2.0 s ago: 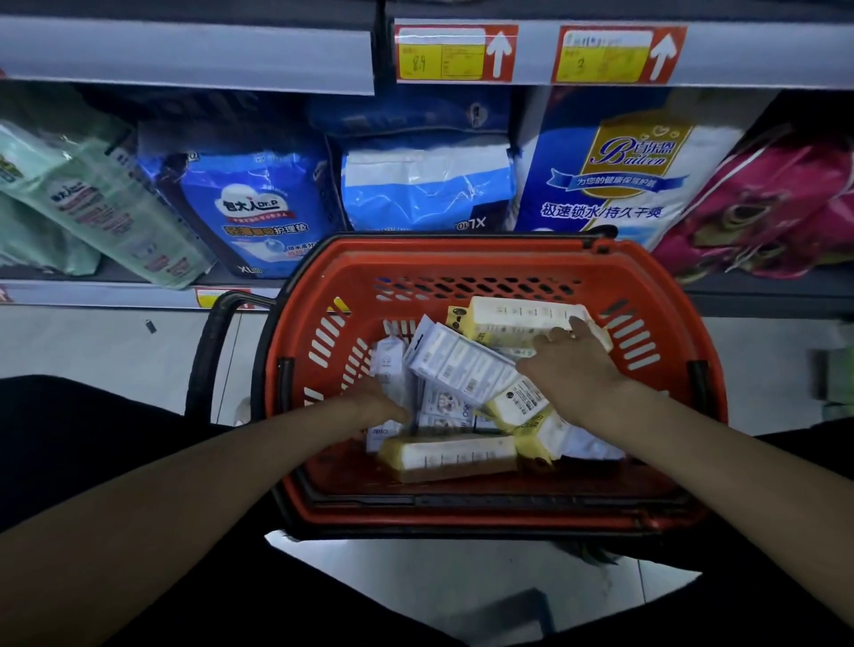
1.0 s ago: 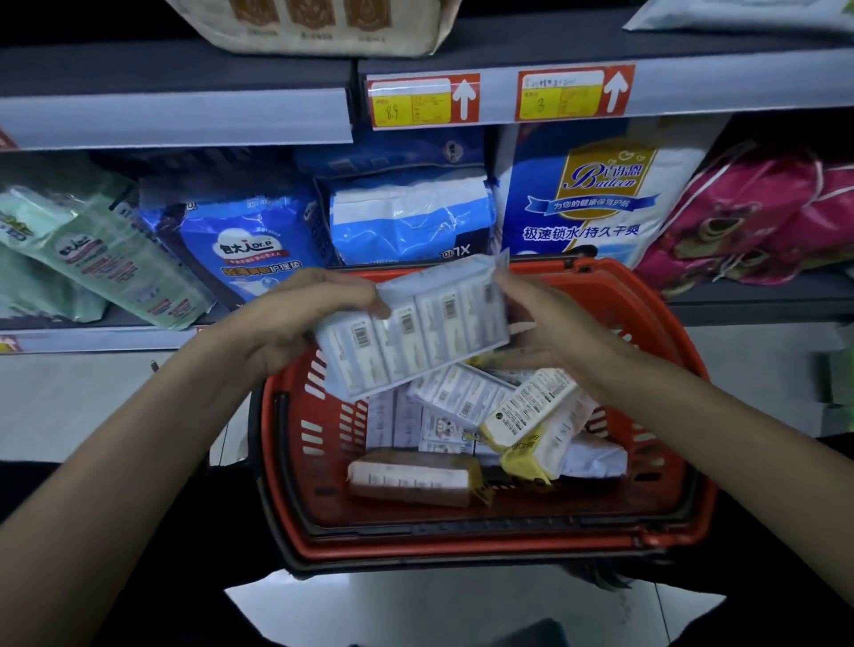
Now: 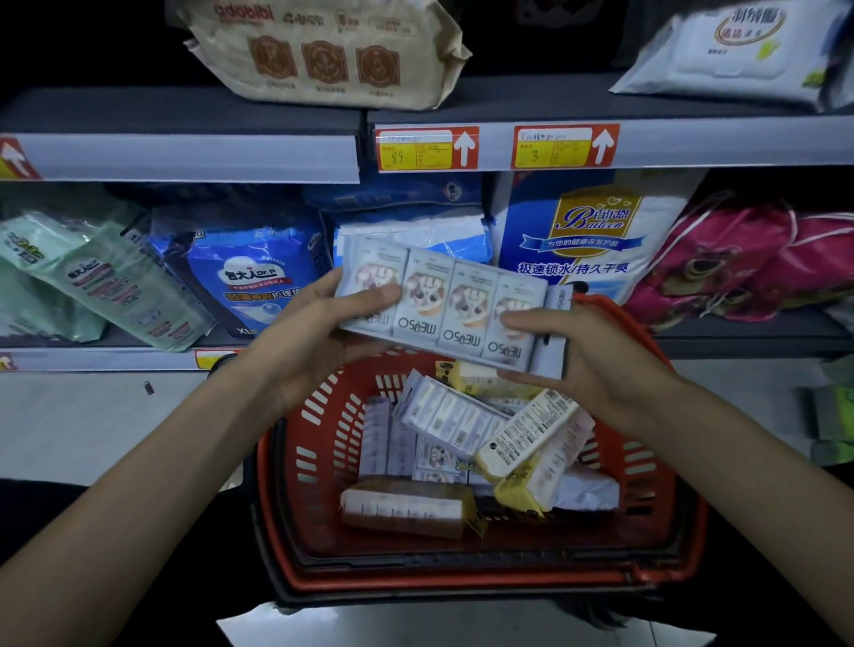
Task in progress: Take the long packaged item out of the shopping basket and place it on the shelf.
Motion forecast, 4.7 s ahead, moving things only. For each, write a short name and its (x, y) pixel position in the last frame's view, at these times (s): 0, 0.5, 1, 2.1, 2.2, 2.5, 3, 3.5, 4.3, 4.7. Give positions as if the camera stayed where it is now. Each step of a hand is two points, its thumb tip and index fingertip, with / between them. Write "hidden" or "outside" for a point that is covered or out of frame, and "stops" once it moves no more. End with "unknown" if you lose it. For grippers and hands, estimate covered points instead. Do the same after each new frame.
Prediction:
pale blue tissue multipack: (451, 307) (437, 266) outside hidden hidden hidden hidden hidden hidden hidden
yellow tissue multipack with barcode: (526, 434) (526, 434) (526, 434) (526, 434) (526, 434) (526, 434) (526, 434) (526, 434) (536, 419) (538, 417)
left hand: (395, 295)/(395, 278) (376, 196)/(381, 221) (517, 110)/outside unknown
right hand: (499, 328)/(490, 308) (482, 380)/(473, 268) (611, 182)/(694, 53) outside outside outside unknown

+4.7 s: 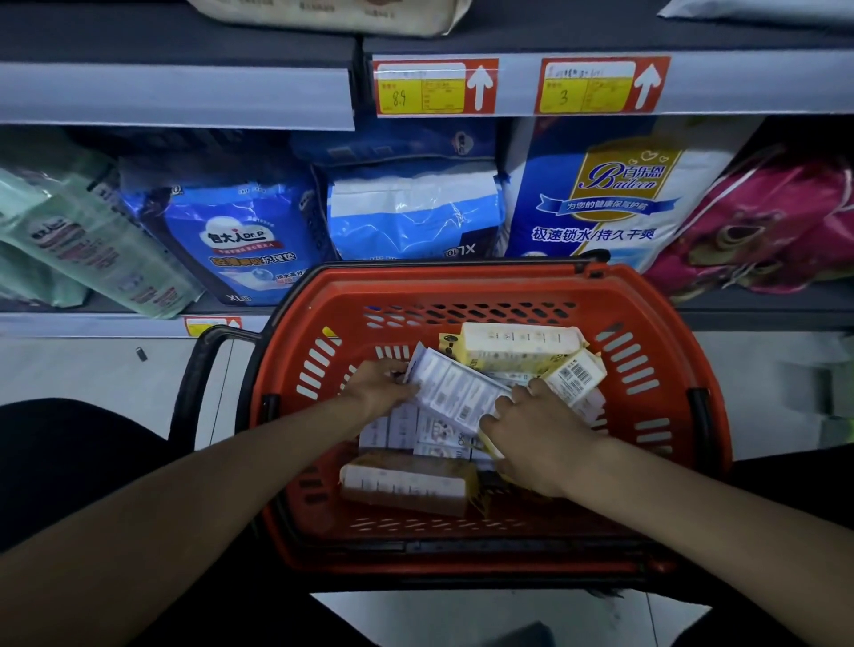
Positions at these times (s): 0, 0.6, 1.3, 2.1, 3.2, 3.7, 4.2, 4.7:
pale blue tissue multipack: (456, 388) (459, 399) (446, 308) (523, 278) hidden hidden hidden hidden
yellow tissue multipack with barcode: (550, 398) (557, 402) (533, 420) (533, 420) hidden hidden hidden hidden
left hand: (418, 388)/(410, 377) (424, 386)/(408, 388) (437, 257)/(425, 270) (458, 286)/(459, 282) unknown
right hand: (499, 454)/(494, 418) (503, 461)/(495, 421) (513, 299)/(503, 341) (560, 267)/(576, 227) unknown

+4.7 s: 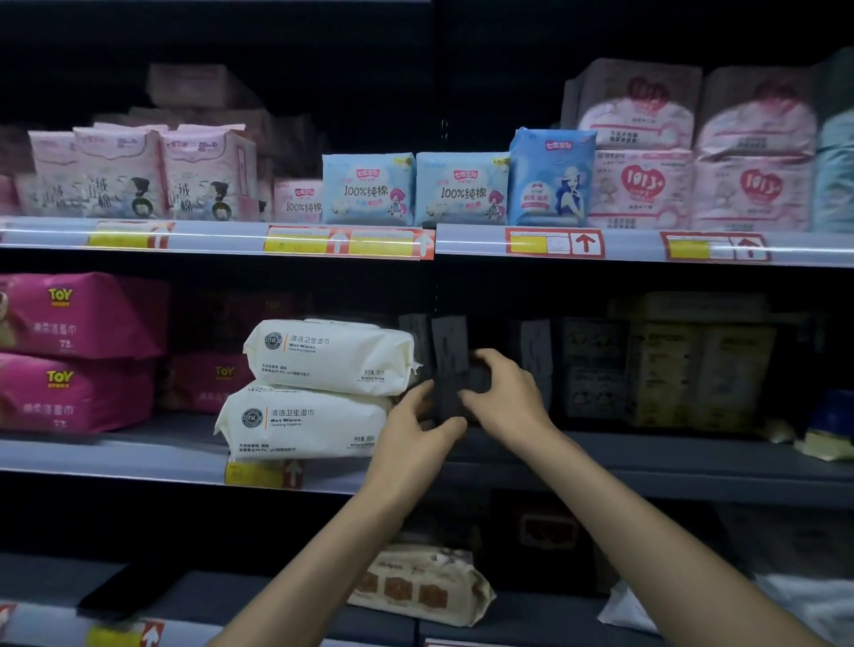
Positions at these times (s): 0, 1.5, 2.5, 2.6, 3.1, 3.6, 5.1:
left hand: (462, 421)/(443, 375) outside outside outside outside outside outside
right hand: (464, 393)/(472, 354) outside outside outside outside outside outside

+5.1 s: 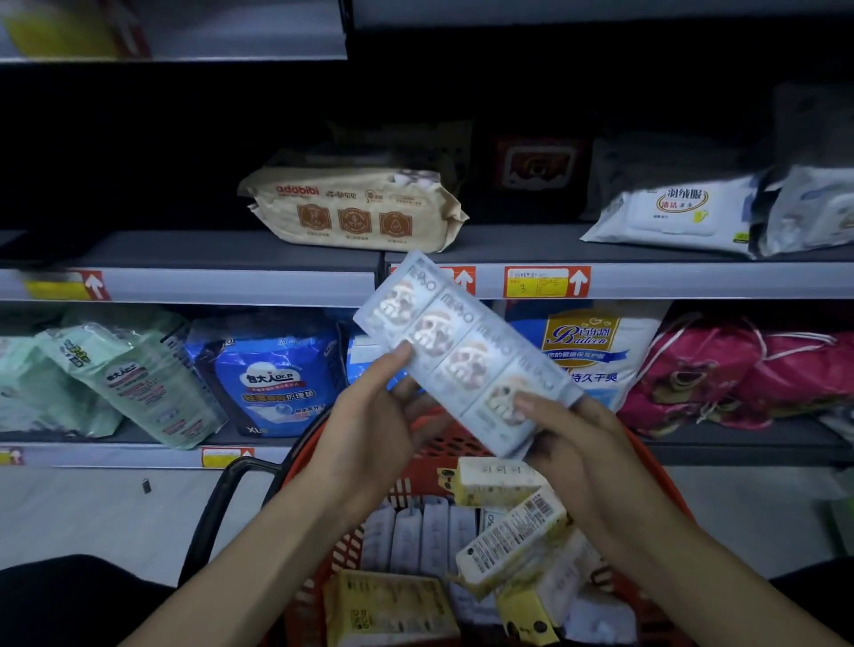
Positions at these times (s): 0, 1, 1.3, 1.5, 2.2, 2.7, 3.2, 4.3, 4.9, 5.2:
pale blue tissue multipack: (464, 355) (511, 352) (494, 349) (523, 354) (498, 355) (496, 350) (507, 351) (563, 221) outside outside
left hand: (419, 349)/(438, 348) (404, 328)/(426, 321) (406, 338)/(424, 323) (391, 324)/(429, 321) (399, 328)/(426, 315) (390, 320)/(423, 318) (418, 348)/(432, 320) (383, 179)/(407, 157) outside outside
right hand: (519, 402)/(504, 368) (583, 380)/(560, 350) (566, 360)/(540, 350) (574, 346)/(535, 354) (571, 346)/(522, 361) (582, 341)/(542, 342) (597, 340)/(560, 342) (720, 346)/(615, 234) outside outside

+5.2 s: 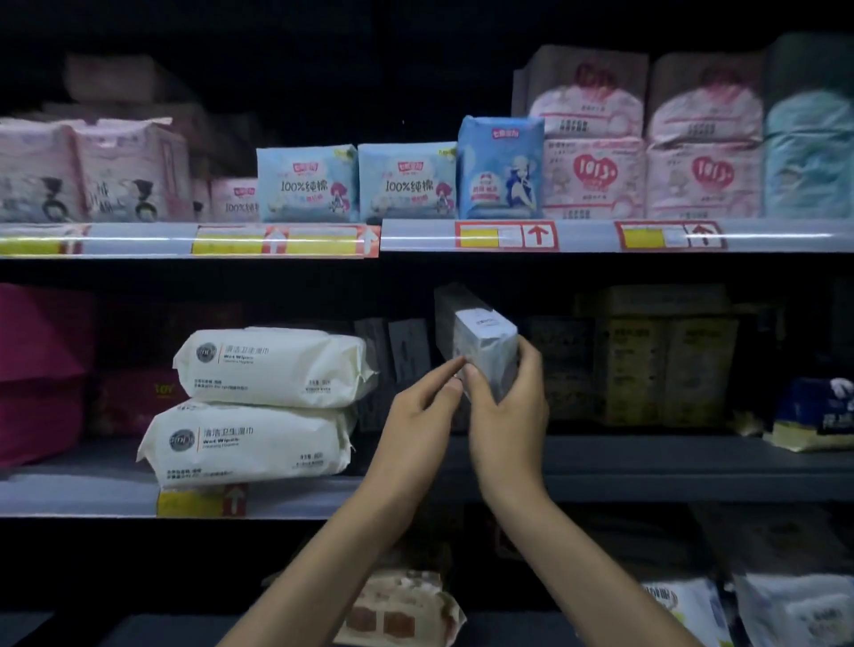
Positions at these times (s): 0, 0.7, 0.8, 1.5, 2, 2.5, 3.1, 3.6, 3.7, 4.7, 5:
pale blue tissue multipack: (476, 340) (445, 344) stops
left hand: (457, 382)/(469, 358) (435, 391)/(432, 369) (434, 393)/(432, 371) (464, 547)/(444, 454) outside outside outside outside outside outside outside
right hand: (474, 363)/(500, 335) (461, 374)/(463, 363) (456, 372)/(459, 361) (492, 564)/(508, 470) outside outside outside outside outside outside outside

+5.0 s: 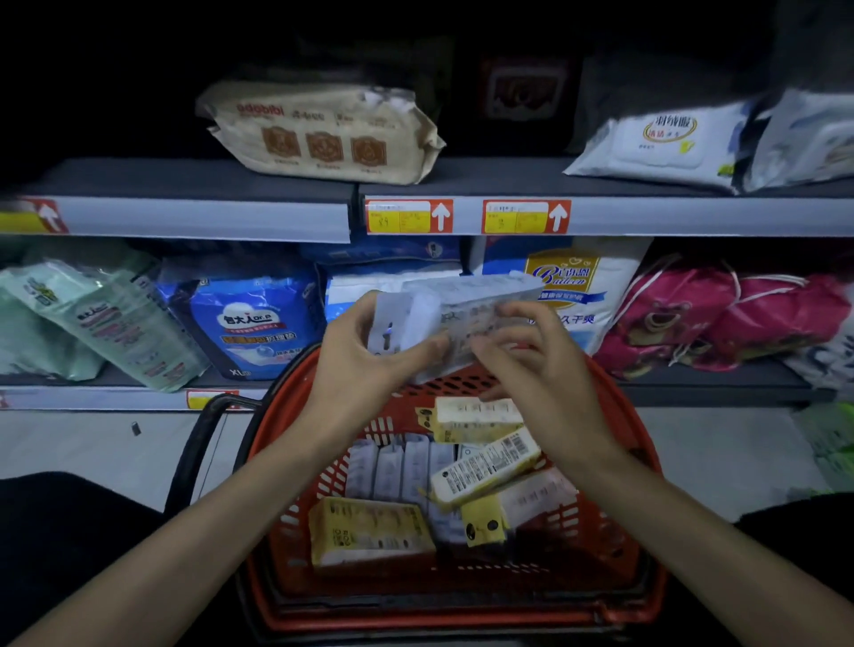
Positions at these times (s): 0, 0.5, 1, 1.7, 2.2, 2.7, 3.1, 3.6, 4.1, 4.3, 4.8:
pale blue tissue multipack: (451, 320) (571, 199) hidden outside outside outside outside outside outside outside hidden
left hand: (442, 338)/(420, 314) (515, 321)/(542, 231) unknown
right hand: (477, 338)/(494, 309) (559, 291)/(581, 196) unknown

